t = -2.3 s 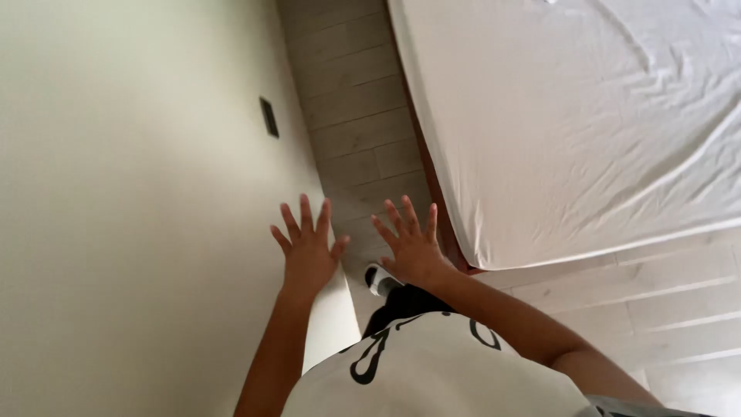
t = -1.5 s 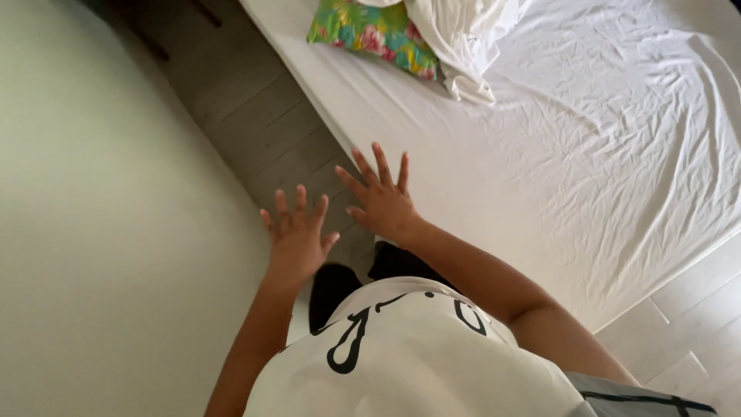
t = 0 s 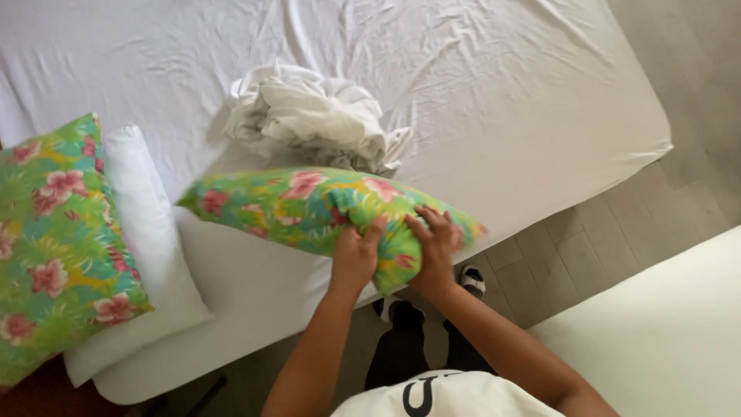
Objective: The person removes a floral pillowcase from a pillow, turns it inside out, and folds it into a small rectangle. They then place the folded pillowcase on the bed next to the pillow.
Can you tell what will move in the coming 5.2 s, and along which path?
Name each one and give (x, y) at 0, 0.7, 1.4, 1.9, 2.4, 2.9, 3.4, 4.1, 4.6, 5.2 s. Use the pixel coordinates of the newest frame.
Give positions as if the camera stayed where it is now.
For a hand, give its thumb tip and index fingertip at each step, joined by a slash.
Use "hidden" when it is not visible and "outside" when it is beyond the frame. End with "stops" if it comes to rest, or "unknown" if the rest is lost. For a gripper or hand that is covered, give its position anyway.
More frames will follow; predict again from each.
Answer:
green floral pillowcase: (333, 214) (540, 252) (469, 217) (381, 246) (393, 244) (419, 239) (470, 253) (466, 271) (510, 298) (444, 288)
left hand: (379, 214)/(381, 222) (348, 171)/(328, 165) (381, 130)/(372, 133) (473, 270)/(469, 245) (349, 168)/(334, 150) (332, 176)/(339, 164) (398, 179)/(401, 185) (414, 224)/(414, 215) (395, 246)/(398, 231) (381, 241)/(374, 247)
right hand: (393, 257)/(409, 216) (660, 232)/(645, 206) (579, 234)/(578, 221) (444, 286)/(480, 238) (457, 272)/(465, 249) (506, 270)/(524, 250) (548, 276)/(575, 260) (485, 280)/(526, 229) (401, 236)/(402, 214) (380, 221)/(389, 207)

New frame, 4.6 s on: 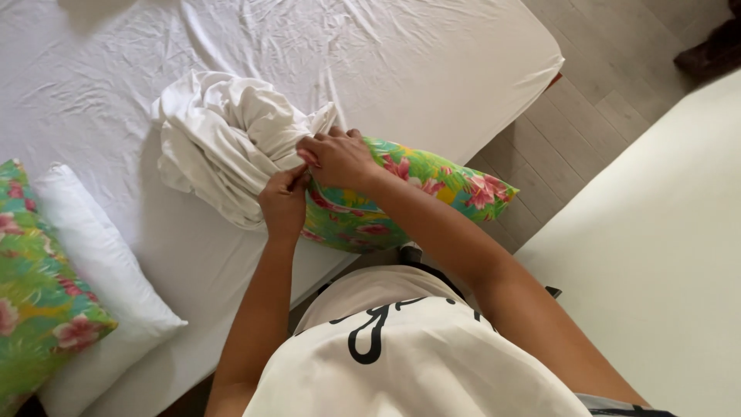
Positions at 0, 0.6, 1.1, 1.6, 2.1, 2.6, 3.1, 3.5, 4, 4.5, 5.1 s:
green floral pillowcase: (411, 188) (361, 200) (360, 200) (354, 195) (345, 199) (327, 199) (318, 206) (318, 209) (295, 182) (275, 175) (284, 167)
navy star-patterned pillow: hidden hidden hidden hidden hidden hidden hidden (248, 183) (257, 185) (259, 181) (240, 166)
left hand: (307, 178)/(305, 164) (293, 177)/(287, 183) (312, 198)/(303, 199) (288, 182)/(280, 188) (295, 195)/(289, 197) (267, 190)/(262, 192) (250, 199)/(247, 200) (279, 212)/(276, 212) (293, 211)/(290, 211) (323, 211)/(316, 213) (313, 195)/(309, 198)
right hand: (311, 169)/(307, 150) (295, 166)/(303, 154) (287, 162)/(290, 149) (290, 180)/(276, 145) (280, 173)/(267, 147) (275, 184)/(250, 173) (265, 179)/(251, 173) (266, 178)/(259, 174) (299, 186)/(267, 134) (287, 183)/(277, 127) (361, 184)/(365, 201)

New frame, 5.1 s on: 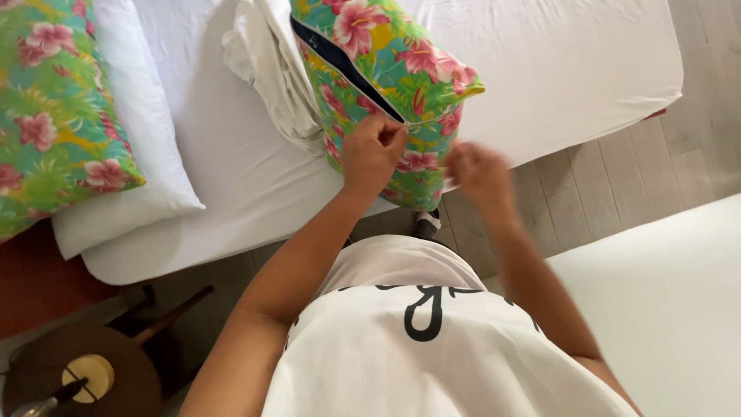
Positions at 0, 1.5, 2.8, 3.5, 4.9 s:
green floral pillowcase: (388, 87) (400, 80) (410, 80) (402, 79) (399, 173)
navy star-patterned pillow: (345, 67) (377, 89) (427, 132) (431, 132) (506, 140)
left hand: (404, 130)/(398, 132) (425, 122)/(412, 135) (460, 207)/(456, 189) (452, 203)/(455, 173) (437, 102)/(446, 53)
right hand: (458, 138)/(451, 158) (469, 145)/(494, 129) (485, 136)/(488, 138) (471, 71)/(457, 92) (544, 104)/(573, 107)

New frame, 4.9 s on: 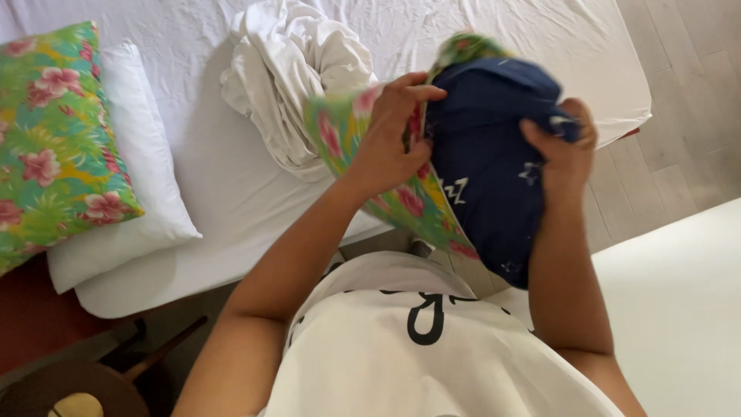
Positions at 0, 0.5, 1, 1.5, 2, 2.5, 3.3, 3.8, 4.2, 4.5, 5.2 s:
green floral pillowcase: (388, 195) (329, 112) (324, 116) (275, 121) (333, 146) (333, 154) (328, 135) (302, 158) (277, 148) (300, 114) (310, 138)
navy star-patterned pillow: (486, 162) (424, 180) (394, 201) (424, 162) (420, 216) (410, 216) (410, 200) (409, 208) (439, 191) (430, 165) (410, 177)
left hand: (420, 129)/(425, 86) (380, 124)/(375, 109) (385, 138)/(384, 108) (326, 96)/(336, 90) (346, 169)/(358, 164) (330, 187)/(345, 181) (327, 152)/(333, 138) (362, 140)/(362, 138) (336, 131)/(344, 136) (337, 166)/(343, 168) (336, 161)/(336, 160)
right hand: (518, 129)/(545, 131) (456, 186)/(462, 165) (420, 235)/(441, 217) (457, 237)/(458, 218) (483, 153)/(489, 149) (466, 171)/(459, 179) (448, 194)/(447, 173) (440, 217)/(439, 207) (500, 221)/(499, 219) (473, 212)/(470, 207) (445, 226)/(435, 224)

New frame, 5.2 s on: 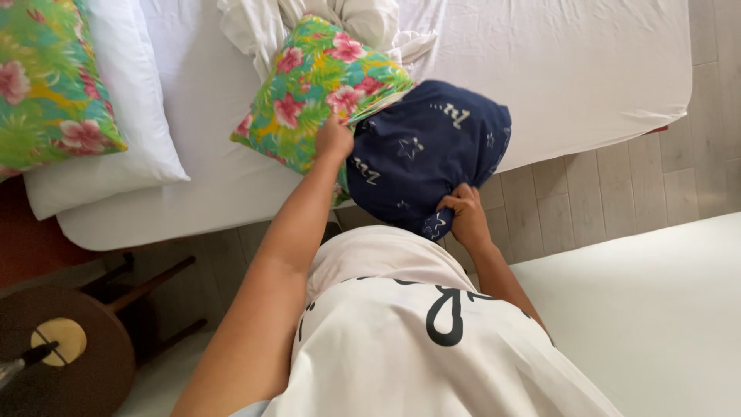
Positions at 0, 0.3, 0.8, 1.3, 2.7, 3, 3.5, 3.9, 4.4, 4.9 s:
green floral pillowcase: (318, 93) (305, 107) (336, 95) (367, 100) (342, 98) (374, 104) (386, 96) (400, 98) (371, 98) (329, 87)
navy star-patterned pillow: (423, 153) (425, 184) (450, 182) (464, 192) (454, 171) (455, 215) (465, 207) (488, 209) (501, 198) (500, 181)
left hand: (344, 123)/(344, 121) (375, 114)/(376, 128) (367, 152)/(384, 157) (345, 156)/(343, 159) (373, 118)/(389, 120) (380, 156)/(394, 153) (338, 136)/(343, 147) (403, 144)/(391, 122) (457, 117)/(451, 84) (392, 51)/(386, 43)
right hand: (450, 211)/(441, 208) (479, 210)/(469, 197) (474, 113)/(494, 100) (432, 162)/(451, 154) (458, 209)/(471, 201) (505, 121)/(504, 121) (484, 167)/(483, 170) (497, 162)/(493, 158) (464, 174)/(465, 170) (452, 189)/(468, 194)

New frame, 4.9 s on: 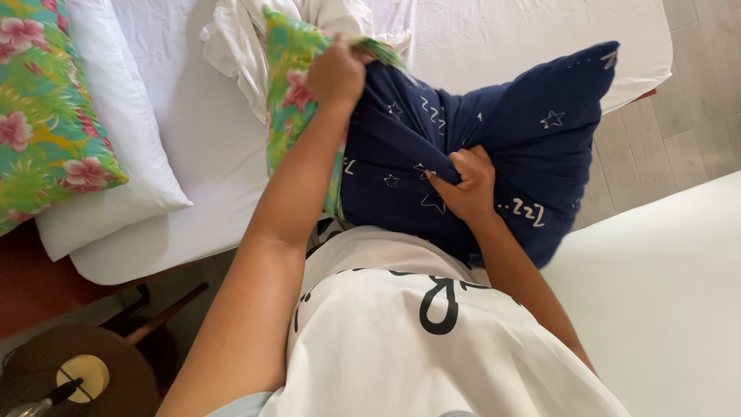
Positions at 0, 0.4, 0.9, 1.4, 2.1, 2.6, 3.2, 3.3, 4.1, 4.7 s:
green floral pillowcase: (303, 93) (316, 60) (355, 78) (341, 87) (292, 120) (368, 72) (378, 80) (375, 98) (307, 124) (273, 75)
navy star-patterned pillow: (475, 156) (439, 135) (409, 188) (430, 183) (430, 171) (418, 164) (429, 182) (459, 184) (423, 162) (423, 93)
left hand: (358, 50)/(351, 43) (330, 62)/(344, 60) (354, 99)/(362, 99) (339, 104)/(338, 99) (330, 84)/(325, 73) (341, 96)/(357, 85) (318, 103)/(319, 110) (335, 109)/(325, 105) (285, 72)/(292, 76) (241, 57)/(268, 61)
right hand: (430, 171)/(446, 173) (430, 189)/(445, 178) (414, 175)/(427, 149) (406, 186)/(422, 156) (408, 199)/(425, 184) (438, 119)/(467, 81) (420, 142)/(433, 134) (410, 149)/(428, 139) (403, 166)/(418, 158) (415, 53)/(416, 40)

